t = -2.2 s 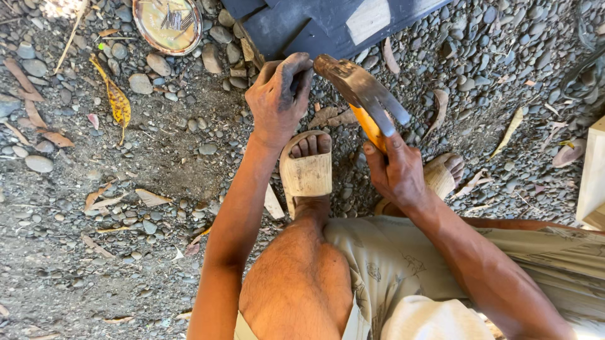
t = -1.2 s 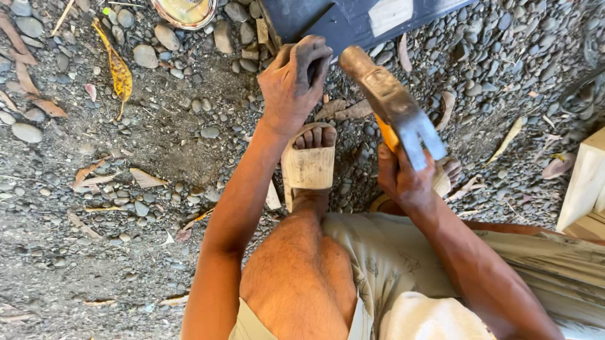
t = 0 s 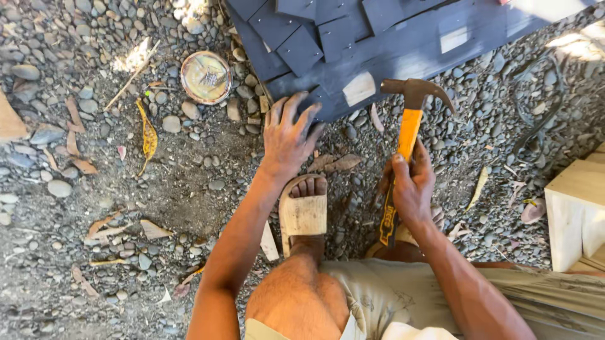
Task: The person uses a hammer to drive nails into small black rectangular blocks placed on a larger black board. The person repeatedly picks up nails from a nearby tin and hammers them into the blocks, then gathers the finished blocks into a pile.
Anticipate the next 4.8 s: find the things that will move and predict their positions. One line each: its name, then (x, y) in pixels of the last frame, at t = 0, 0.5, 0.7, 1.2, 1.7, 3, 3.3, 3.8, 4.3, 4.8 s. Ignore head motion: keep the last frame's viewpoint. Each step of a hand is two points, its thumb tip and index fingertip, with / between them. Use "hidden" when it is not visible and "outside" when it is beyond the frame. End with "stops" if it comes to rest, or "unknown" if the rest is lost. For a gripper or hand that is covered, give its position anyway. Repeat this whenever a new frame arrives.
claw hammer with orange and black handle: (406, 146) (407, 139) (407, 141) (405, 139) (410, 143) (393, 137) stops
small black rectangular block: (315, 103) outside hidden hidden hidden hidden hidden hidden hidden hidden
small black rectangular block: hidden hidden hidden hidden (378, 60) (305, 107) stops
small steel nail: hidden hidden hidden hidden hidden hidden hidden (258, 103) (300, 98) (304, 90)
left hand: (322, 126)/(317, 105) outside unknown
right hand: (397, 157)/(403, 138) (397, 149)/(398, 139) (397, 149)/(398, 139) (396, 147)/(398, 134) (402, 150)/(398, 141) (393, 147)/(388, 146) (395, 148)/(390, 145) (392, 148)/(387, 140) (390, 149)/(384, 138) (388, 147)/(383, 135)

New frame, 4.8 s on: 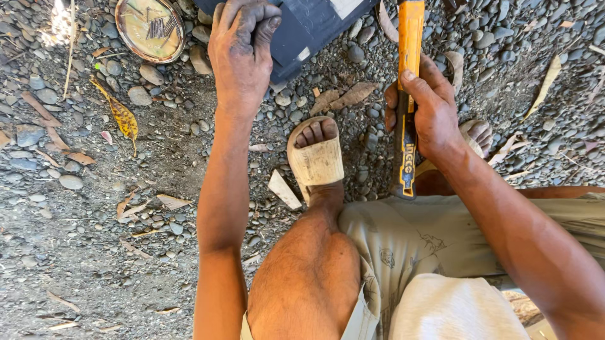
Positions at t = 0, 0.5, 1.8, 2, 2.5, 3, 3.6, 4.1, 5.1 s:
claw hammer with orange and black handle: (409, 61) (410, 58) (348, 86) (355, 91) (352, 94) (367, 77) (395, 46) stops
small steel nail: (281, 13) (283, 12) (281, 21) (281, 20) (283, 24) (275, 25) (265, 26) stops
left hand: (280, 18)/(273, 12) (283, 17)/(275, 12) (283, 31)/(278, 20) (282, 28)/(276, 21) (284, 30)/(277, 24) (283, 32)/(275, 23) (128, 17)/(111, 24) (124, 39)/(109, 42) (246, 76)/(244, 63)
right hand: (406, 74)/(400, 56) (405, 74)/(399, 59) (356, 109)/(357, 84) (358, 111)/(362, 79) (358, 111)/(362, 78) (365, 107)/(378, 69) (386, 71)/(383, 58) (382, 70)/(380, 55) (381, 65)/(380, 56)

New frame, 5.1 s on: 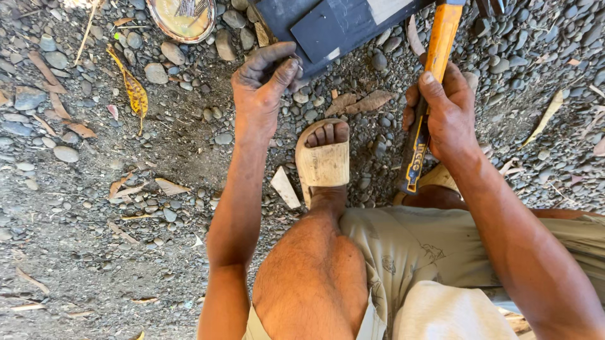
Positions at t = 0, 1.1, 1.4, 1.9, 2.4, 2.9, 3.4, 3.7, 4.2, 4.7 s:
claw hammer with orange and black handle: (438, 57) (435, 61) (436, 62) (437, 61) (416, 107) (391, 130) (365, 113) (366, 110) (386, 110) (390, 128)
small steel nail: (298, 59) (319, 48) (319, 47) (321, 47) (321, 49) (315, 44) hidden hidden hidden (315, 56)
left hand: (293, 65)/(292, 52) (318, 54)/(318, 46) (317, 53)/(316, 45) (318, 53)/(317, 45) (317, 58)/(314, 47) (315, 57)/(303, 38) (315, 60)/(301, 40) (316, 62)/(301, 44) (317, 64)/(294, 46) (320, 70)/(294, 28)
right hand: (426, 74)/(423, 66) (425, 73)/(421, 62) (425, 73)/(421, 63) (426, 73)/(422, 63) (400, 120)/(418, 97) (382, 139)/(386, 117) (375, 132)/(379, 108) (373, 131)/(377, 107) (384, 134)/(395, 109) (388, 137)/(395, 118)

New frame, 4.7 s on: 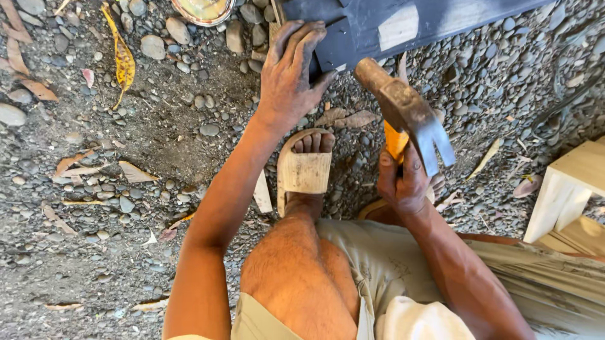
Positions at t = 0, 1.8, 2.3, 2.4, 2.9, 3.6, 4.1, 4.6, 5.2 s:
claw hammer with orange and black handle: (396, 142) (436, 113) (433, 106) (431, 104) (426, 99) (428, 98) (427, 100) (428, 98) (431, 97)
small steel nail: hidden hidden hidden hidden hidden (267, 32) (317, 72) (286, 42) (322, 38)
left hand: (329, 78)/(320, 32) outside (319, 75)/(302, 28) (278, 48)/(264, 29) outside (261, 45)/(255, 29) (316, 83)/(310, 68) (272, 47)/(277, 39) (321, 45)/(318, 40)
right hand: (389, 149)/(406, 133) (423, 123)/(414, 124) (419, 118)/(416, 108) (419, 119)/(416, 108) (415, 116)/(409, 105) stops

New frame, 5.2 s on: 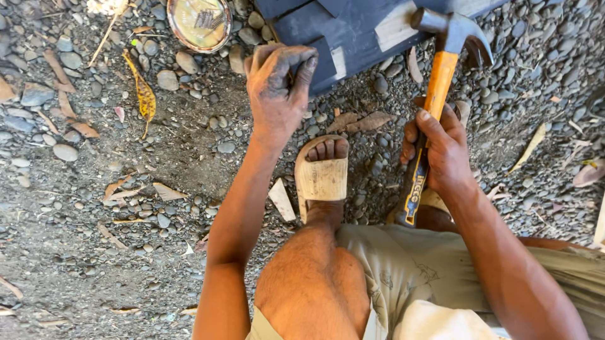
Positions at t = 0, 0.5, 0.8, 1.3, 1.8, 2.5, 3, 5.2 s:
claw hammer with orange and black handle: (436, 96) (435, 103) (436, 101) (437, 103) (429, 117) (371, 123) (377, 135) (414, 107)
small steel nail: (316, 54) (318, 54) (319, 53) (320, 56) (325, 64) (324, 62) (331, 61) (318, 54)
left hand: (316, 60)/(312, 56) (325, 56)/(320, 51) (325, 56)/(320, 51) (326, 58)/(321, 53) (328, 65)/(324, 58) (324, 65)/(319, 58) (321, 64)/(317, 57) (194, 28)/(184, 16)
right hand: (422, 115)/(418, 104) (422, 118)/(418, 109) (422, 117)/(417, 107) (422, 118)/(418, 108) (411, 135)/(420, 119) (377, 143)/(388, 113) (376, 142)/(379, 118) (412, 124)/(403, 111)

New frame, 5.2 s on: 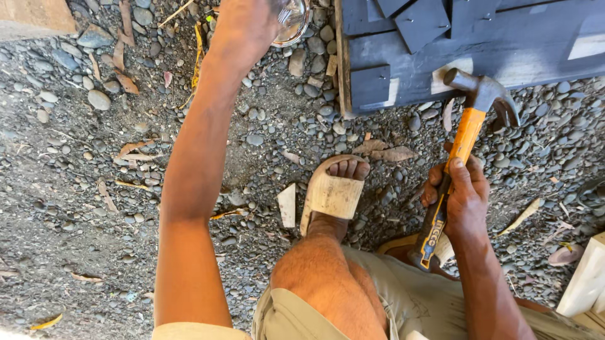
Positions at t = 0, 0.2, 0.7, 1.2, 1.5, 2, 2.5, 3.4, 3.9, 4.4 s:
claw hammer with orange and black handle: (462, 146) (462, 145) (464, 146) (465, 146) (465, 146) (468, 146) (468, 145) (468, 143) (468, 144) (441, 174)
small steel nail: hidden hidden (356, 105) (366, 114) (359, 107) (363, 102) (375, 93) (375, 91) (375, 93) (379, 97)
left hand: (285, 13)/(281, 0) (305, 45)/(305, 39) (353, 114)/(356, 98) (360, 124)/(362, 107) (356, 114)/(357, 107) (360, 100)/(361, 94) (372, 94)/(375, 89) (373, 92)/(373, 88) (373, 93)/(373, 89) (373, 98)/(376, 92)
right hand: (458, 161)/(449, 147) (457, 161)/(448, 148) (459, 159)/(449, 148) (460, 160)/(449, 149) (460, 159)/(449, 148) (463, 157)/(452, 146) (464, 158)/(453, 147) (464, 157)/(451, 146) (463, 156)/(452, 145) (427, 180)/(442, 164)

